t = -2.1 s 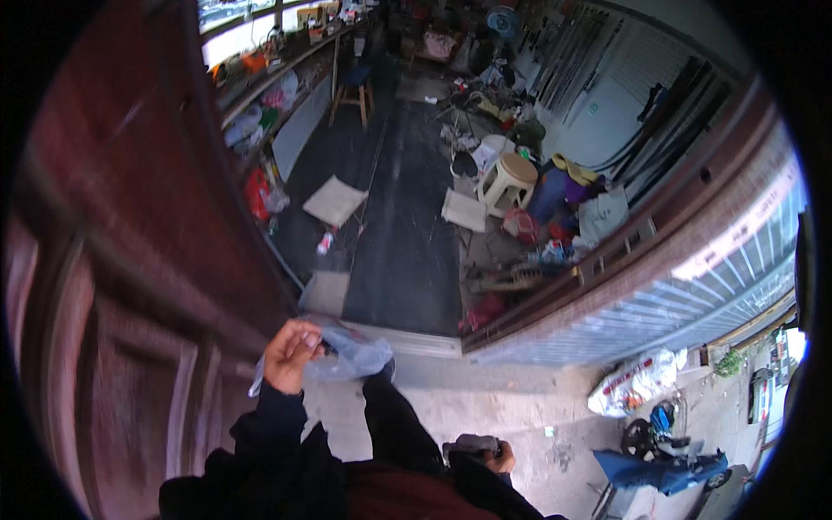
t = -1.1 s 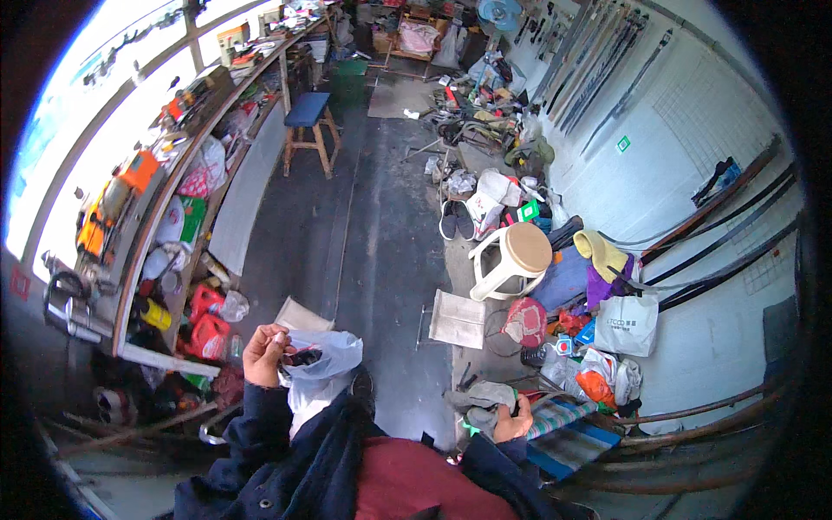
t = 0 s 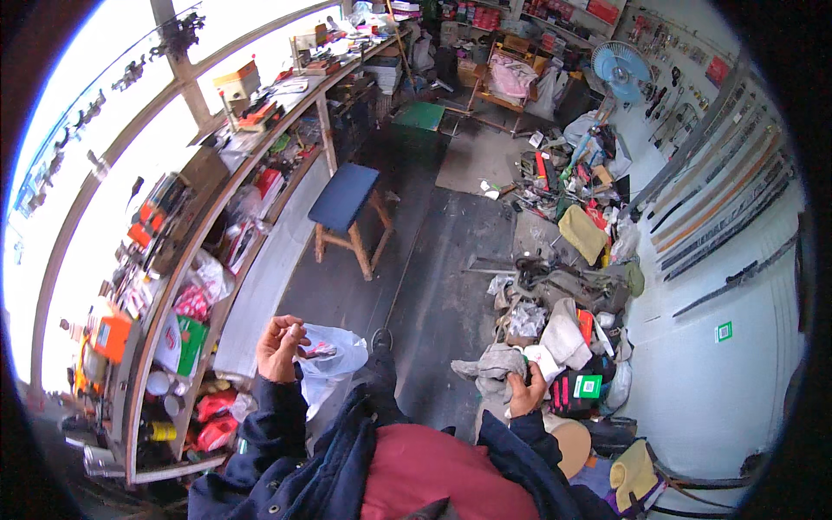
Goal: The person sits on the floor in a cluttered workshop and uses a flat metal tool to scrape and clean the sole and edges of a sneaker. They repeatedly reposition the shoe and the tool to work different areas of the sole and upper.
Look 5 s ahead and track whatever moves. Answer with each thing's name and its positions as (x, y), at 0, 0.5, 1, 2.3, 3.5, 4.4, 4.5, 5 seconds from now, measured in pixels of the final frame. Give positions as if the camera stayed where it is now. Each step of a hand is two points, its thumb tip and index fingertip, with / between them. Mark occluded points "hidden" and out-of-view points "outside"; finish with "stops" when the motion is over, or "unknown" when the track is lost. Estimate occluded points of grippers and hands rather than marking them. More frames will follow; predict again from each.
translucent plastic bag: (330, 356) (394, 153) (422, 97) (415, 64) (535, 141) (547, 177) (548, 184) (575, 216)
grey and green cloth bundle: (494, 372) (496, 272) (485, 175) (428, 113) stops
left hand: (293, 326)/(296, 322) (365, 141)/(367, 144) (395, 83)/(395, 85) (432, 70)/(432, 72) (525, 125)/(525, 131) (538, 193)/(537, 201) (535, 188)/(533, 199) (567, 240)/(569, 253)
right hand: (511, 375)/(519, 364) (510, 238)/(523, 232) (492, 130)/(497, 129) (453, 93)/(450, 98) (531, 120)/(540, 129) (566, 158)/(568, 169) (570, 165)/(573, 172) (583, 215)/(593, 216)

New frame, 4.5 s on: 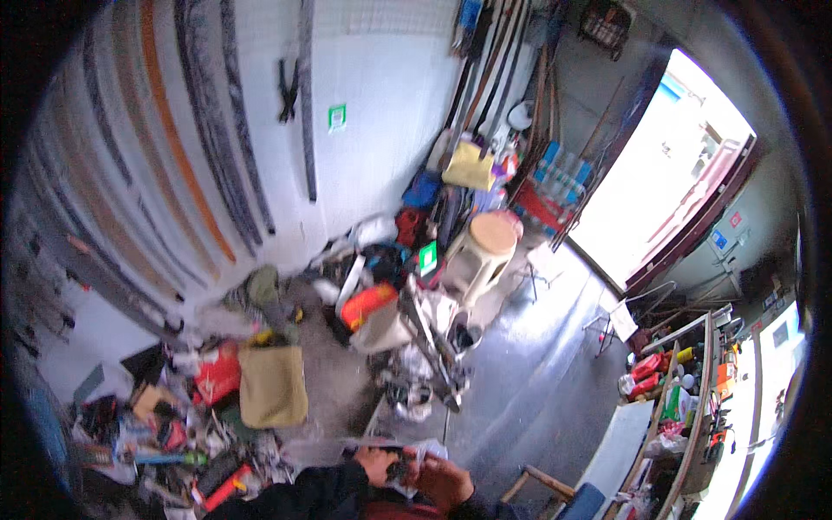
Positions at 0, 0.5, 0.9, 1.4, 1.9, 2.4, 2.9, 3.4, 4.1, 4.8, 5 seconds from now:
translucent plastic bag: (416, 463) (392, 399) (376, 351) (361, 302) (364, 379) (381, 378) (363, 379) (363, 377) (348, 346) (344, 353) (341, 357)
grey and black strap sneaker: hidden hidden hidden hidden (343, 353) (364, 367) (366, 358) (355, 340) (371, 348) (380, 365) (376, 368)
left hand: (385, 476)/(393, 465) (384, 389)/(390, 374) (364, 332)/(379, 329) (343, 357)/(359, 364) (333, 370)/(341, 367) (356, 368)/(359, 363) (358, 350)/(364, 347) (344, 332)/(348, 332) (348, 331)/(358, 327) (360, 348)/(359, 350) (355, 347)/(360, 353)
right hand: (438, 457)/(412, 449) (443, 382)/(415, 372) (387, 362)/(377, 355) (374, 370)/(364, 359) (350, 347)/(349, 346) (382, 369)/(382, 376) (376, 386)/(384, 393) (379, 371)/(389, 371) (375, 366)/(376, 356) (379, 384)/(380, 375) (376, 393)/(381, 386)

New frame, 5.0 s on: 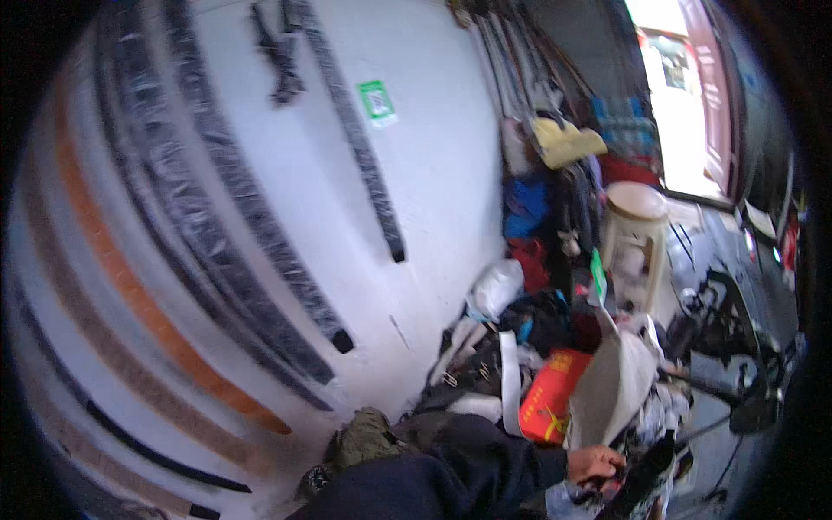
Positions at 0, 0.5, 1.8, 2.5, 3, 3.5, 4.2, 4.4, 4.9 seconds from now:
translucent plastic bag: (572, 499) (670, 492) (637, 496) stops
grey and black strap sneaker: (653, 474) (634, 498) outside (589, 518) (592, 516) (597, 511) outside outside (583, 501)
left hand: (615, 473)/(626, 475) (605, 469)/(634, 452) (604, 492)/(618, 482) (595, 496)/(600, 486) (604, 486)/(604, 485) (613, 460)/(608, 470) (598, 497)/(611, 484) (582, 507)/(591, 496) (568, 504)/(573, 499)
right hand: (659, 507)/(653, 492) (658, 503)/(649, 487) (609, 504)/(610, 509) (598, 511)/(598, 505) (600, 508)/(595, 501) (605, 503)/(602, 502) (598, 508)/(595, 505) (585, 516)/(582, 510) (599, 515)/(599, 504)

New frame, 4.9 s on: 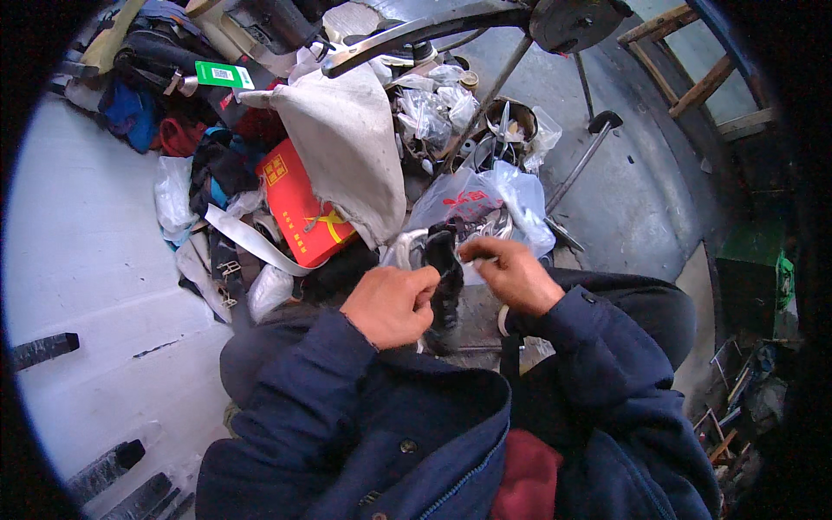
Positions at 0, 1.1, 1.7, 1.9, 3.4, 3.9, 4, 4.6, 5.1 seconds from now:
grey and black strap sneaker: (437, 283) (449, 275) (450, 281) (453, 279) (372, 257) (355, 256) (376, 257) (300, 226) (329, 208)
left hand: (424, 304)/(422, 294) (392, 248)/(401, 226) (397, 258)/(411, 243) (395, 255)/(417, 226) (424, 276)/(415, 269) (402, 269)/(400, 268) (380, 259)/(377, 260) (293, 229)/(297, 242) (330, 233)/(340, 237)
right hand: (481, 264)/(465, 253) (468, 223)/(442, 249) (466, 228)/(439, 256) (466, 229)/(437, 255) (456, 224)/(454, 218) (493, 173)/(484, 134) (506, 185)/(504, 143) (495, 198)/(499, 192) (475, 176)/(476, 185)

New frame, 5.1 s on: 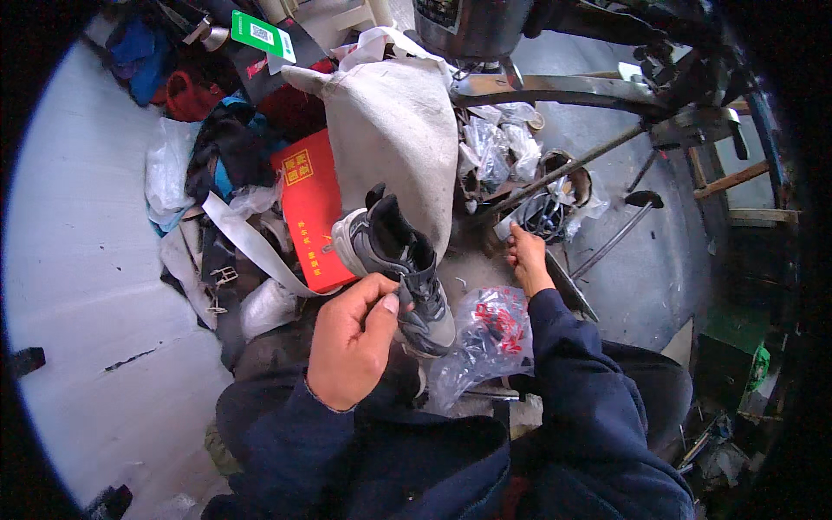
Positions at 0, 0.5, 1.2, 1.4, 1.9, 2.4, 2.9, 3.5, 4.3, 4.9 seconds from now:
grey and black strap sneaker: (397, 270) (504, 260) (468, 374) (467, 340) (516, 373) (518, 391) (529, 380) (519, 378) (551, 387) (546, 379)
flat metal blade: hidden hidden (661, 344) (643, 366) (601, 380) (551, 367) (564, 361) (560, 363) (606, 366) (583, 330)
left hand: (395, 304)/(405, 311) (451, 289)/(483, 291) (450, 370)/(489, 357) (447, 353)/(488, 337) (492, 390)/(513, 377) (507, 406)/(512, 397) (514, 398)/(510, 387) (503, 397)/(501, 390) (512, 411)/(510, 402) (491, 486)/(481, 460)
right hand: (513, 224)/(512, 233) (537, 254)/(529, 245) (639, 367)/(640, 356) (606, 387)/(613, 355) (568, 405)/(561, 378) (521, 402)/(511, 396) (537, 384)/(523, 393) (532, 389)/(520, 387) (581, 375)/(578, 365) (566, 336)/(555, 325)

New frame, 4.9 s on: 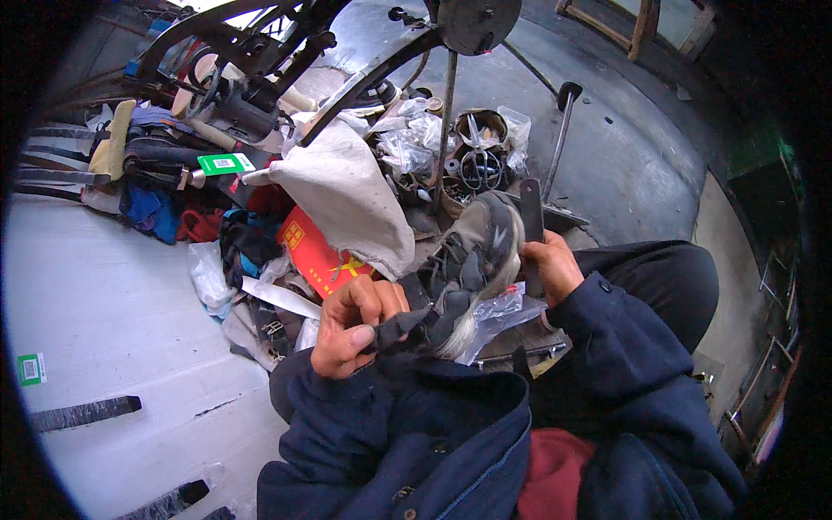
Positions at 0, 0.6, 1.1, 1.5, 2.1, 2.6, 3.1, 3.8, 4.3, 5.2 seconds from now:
grey and black strap sneaker: (468, 270) (452, 287) (463, 276) (485, 264) (486, 260) (480, 261) (475, 273) (482, 269) (481, 270) (468, 289)
flat metal blade: (532, 227) (502, 235) (500, 229) (512, 215) hidden hidden (508, 222) (510, 224) (510, 224) (494, 243)
left hand: (370, 337)/(373, 326) (361, 331)/(360, 319) (369, 318)/(372, 306) (381, 293)/(378, 278) (373, 286)/(372, 243) (395, 285)/(395, 244) (416, 293)/(423, 256) (392, 283)/(404, 254) (401, 311)/(403, 277) (437, 277)/(432, 264)
right hand: (515, 240)/(504, 238) (516, 244)/(482, 253) (502, 245)/(473, 258) (522, 227)/(491, 229) (517, 229)/(480, 236) (515, 230)/(487, 236) (502, 240)/(478, 248) (508, 228)/(483, 236) (506, 229)/(481, 237) (480, 255)/(467, 268)

